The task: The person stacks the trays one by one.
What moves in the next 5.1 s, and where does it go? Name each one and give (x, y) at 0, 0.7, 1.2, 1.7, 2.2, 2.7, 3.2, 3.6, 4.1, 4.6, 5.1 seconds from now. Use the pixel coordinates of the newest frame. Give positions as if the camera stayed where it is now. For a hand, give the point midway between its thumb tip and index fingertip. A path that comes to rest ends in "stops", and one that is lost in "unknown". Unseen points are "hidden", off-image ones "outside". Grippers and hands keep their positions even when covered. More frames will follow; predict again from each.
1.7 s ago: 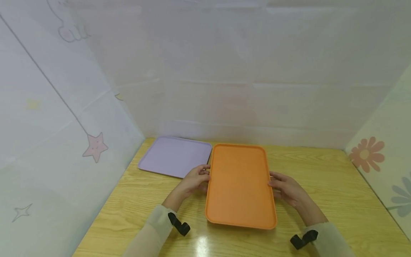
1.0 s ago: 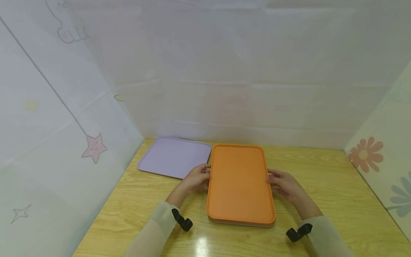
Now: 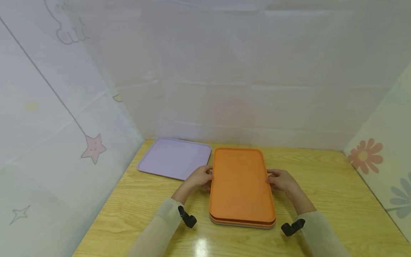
left hand: (209, 172) (209, 174) (200, 167) (170, 156) (155, 151) (144, 152) (142, 154) (140, 158) (135, 164) stops

